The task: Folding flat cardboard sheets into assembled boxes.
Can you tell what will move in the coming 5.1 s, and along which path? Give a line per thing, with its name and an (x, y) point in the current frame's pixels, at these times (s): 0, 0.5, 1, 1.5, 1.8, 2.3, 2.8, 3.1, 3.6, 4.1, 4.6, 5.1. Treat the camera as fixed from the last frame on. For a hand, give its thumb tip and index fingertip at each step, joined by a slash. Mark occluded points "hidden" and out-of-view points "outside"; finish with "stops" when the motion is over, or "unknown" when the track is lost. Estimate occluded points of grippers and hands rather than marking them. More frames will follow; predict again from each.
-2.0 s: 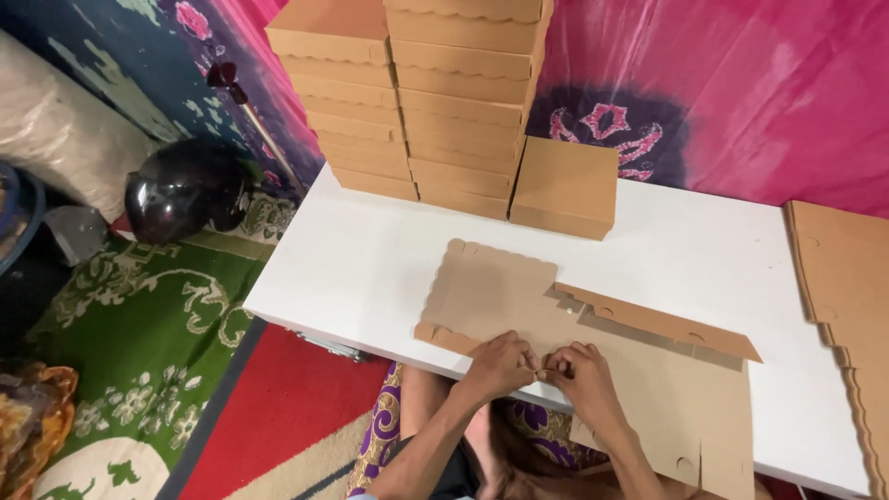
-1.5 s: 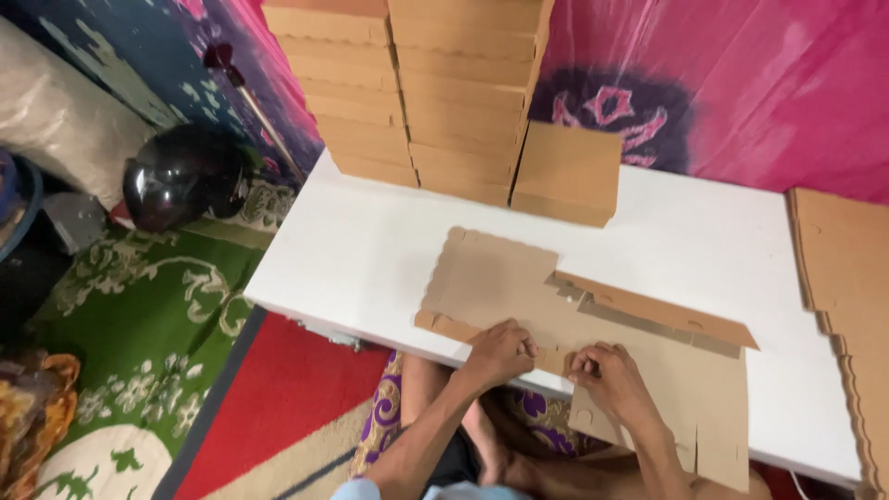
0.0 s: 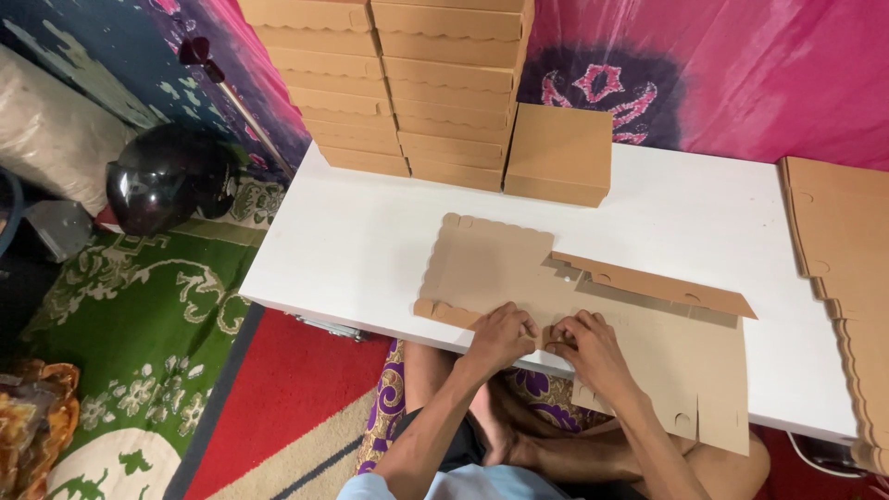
brown die-cut cardboard box blank: (581, 303) (583, 303) (582, 308) (567, 301) (553, 301) (551, 301) (547, 295) stops
left hand: (530, 348)/(531, 339) (530, 349)/(534, 341) (539, 348)/(531, 341) (523, 340)/(516, 336) (514, 337)/(508, 334) (544, 344)/(543, 337) (536, 337)/(541, 329) (508, 315)/(514, 307) (507, 328)/(510, 312) (509, 334)/(509, 328) stops
right hand: (551, 348)/(555, 343) (553, 348)/(556, 346) (567, 361)/(576, 357) (574, 392)/(576, 353) (591, 409)/(578, 366) (602, 353)/(594, 352) (569, 365)/(575, 353) (550, 336)/(560, 332) (512, 330)/(523, 322) (529, 334)/(542, 327) (557, 341)/(569, 333) (525, 332)/(528, 328)

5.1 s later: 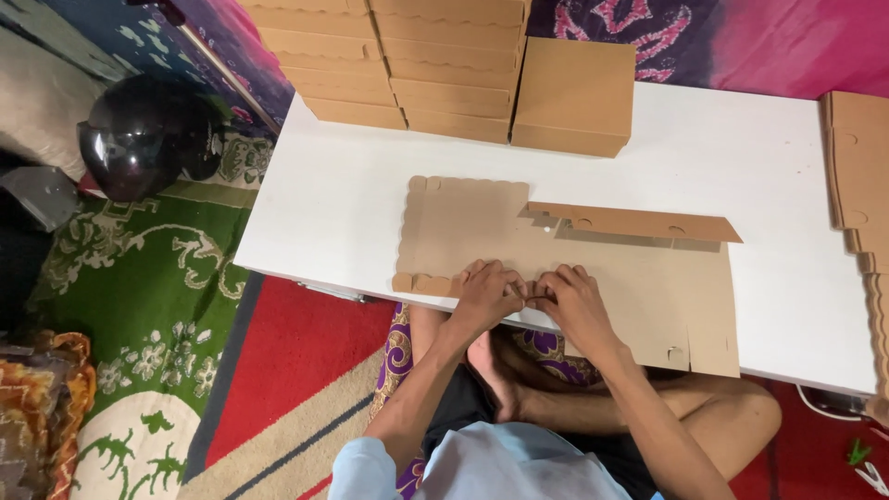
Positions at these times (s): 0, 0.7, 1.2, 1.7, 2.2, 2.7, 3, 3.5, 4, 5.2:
left hand: (519, 305)/(520, 299) (518, 305)/(523, 300) (517, 305)/(521, 300) (536, 306)/(520, 300) (519, 307)/(520, 301) (516, 305)/(519, 300) (516, 307)/(520, 299) (472, 286)/(464, 296) (473, 300)/(468, 294) (434, 290)/(427, 283)
right hand: (534, 301)/(538, 295) (568, 313)/(569, 308) (531, 306)/(539, 299) (559, 313)/(568, 308) (560, 321)/(561, 309) (554, 312)/(565, 308) (567, 314)/(563, 306) (486, 299)/(506, 291) (483, 301)/(504, 291) (458, 297)/(470, 285)

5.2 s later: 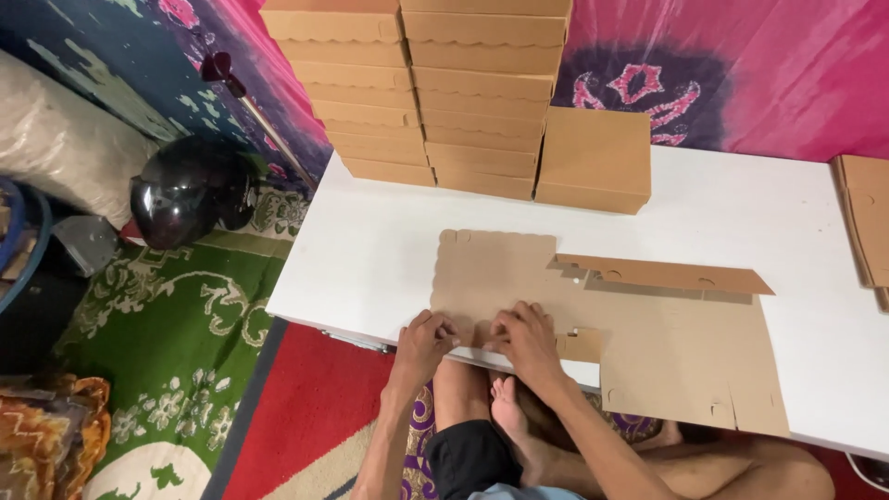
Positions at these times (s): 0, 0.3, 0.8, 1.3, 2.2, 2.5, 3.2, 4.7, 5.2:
brown die-cut cardboard box blank: (597, 308) (597, 306) (605, 304) (607, 309) (600, 305) (598, 305) (597, 312) (583, 311) (575, 310)
left hand: (461, 342)/(454, 335) (463, 344)/(456, 338) (462, 346)/(459, 341) (565, 352)/(568, 349) (566, 354)/(563, 349) (564, 355)/(562, 348) (565, 356)/(558, 350) (586, 364)/(582, 347) (574, 357)/(574, 346)
right hand: (485, 349)/(496, 337) (540, 351)/(556, 342) (562, 353)/(581, 339) (573, 356)/(604, 329) (571, 352)/(576, 340) (569, 352)/(577, 345) (591, 363)/(605, 359) (634, 360)/(662, 321) (596, 350)/(608, 339)

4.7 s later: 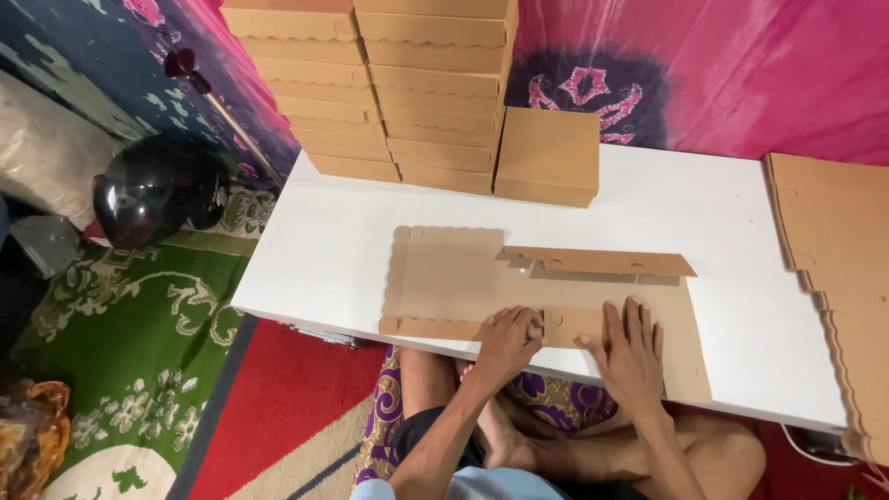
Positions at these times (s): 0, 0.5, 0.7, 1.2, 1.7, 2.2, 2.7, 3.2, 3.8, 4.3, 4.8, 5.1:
brown die-cut cardboard box blank: (539, 294) (532, 294) (530, 296) (526, 293) (530, 300) (534, 291) (527, 291) (525, 293) (519, 290) stops
left hand: (540, 342)/(537, 326) (530, 337)/(531, 327) (529, 341)/(529, 333) (528, 347)/(528, 337) (533, 349)/(536, 340) (532, 339)/(535, 330) (524, 334)/(530, 330) (524, 341)/(526, 334) (515, 337)/(528, 319) (512, 330)/(514, 300) (519, 341)/(516, 300) (516, 338)/(516, 298)
right hand: (583, 339)/(610, 304) (551, 331)/(562, 321) (543, 330)/(552, 331) (533, 343)/(549, 337) (553, 354)/(570, 348) (622, 352)/(642, 344) (636, 348)/(646, 337) (532, 334)/(541, 325) (526, 341)/(538, 324) (518, 338)/(537, 313) (523, 342)/(534, 326) (526, 343)/(547, 323)

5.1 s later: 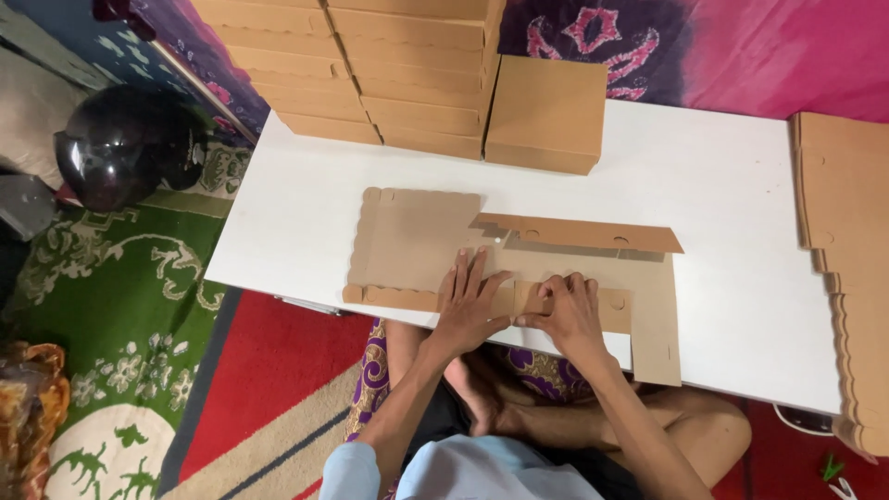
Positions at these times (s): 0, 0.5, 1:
right hand: (518, 324)/(541, 302) (592, 333)/(631, 325) (622, 340)/(649, 326)

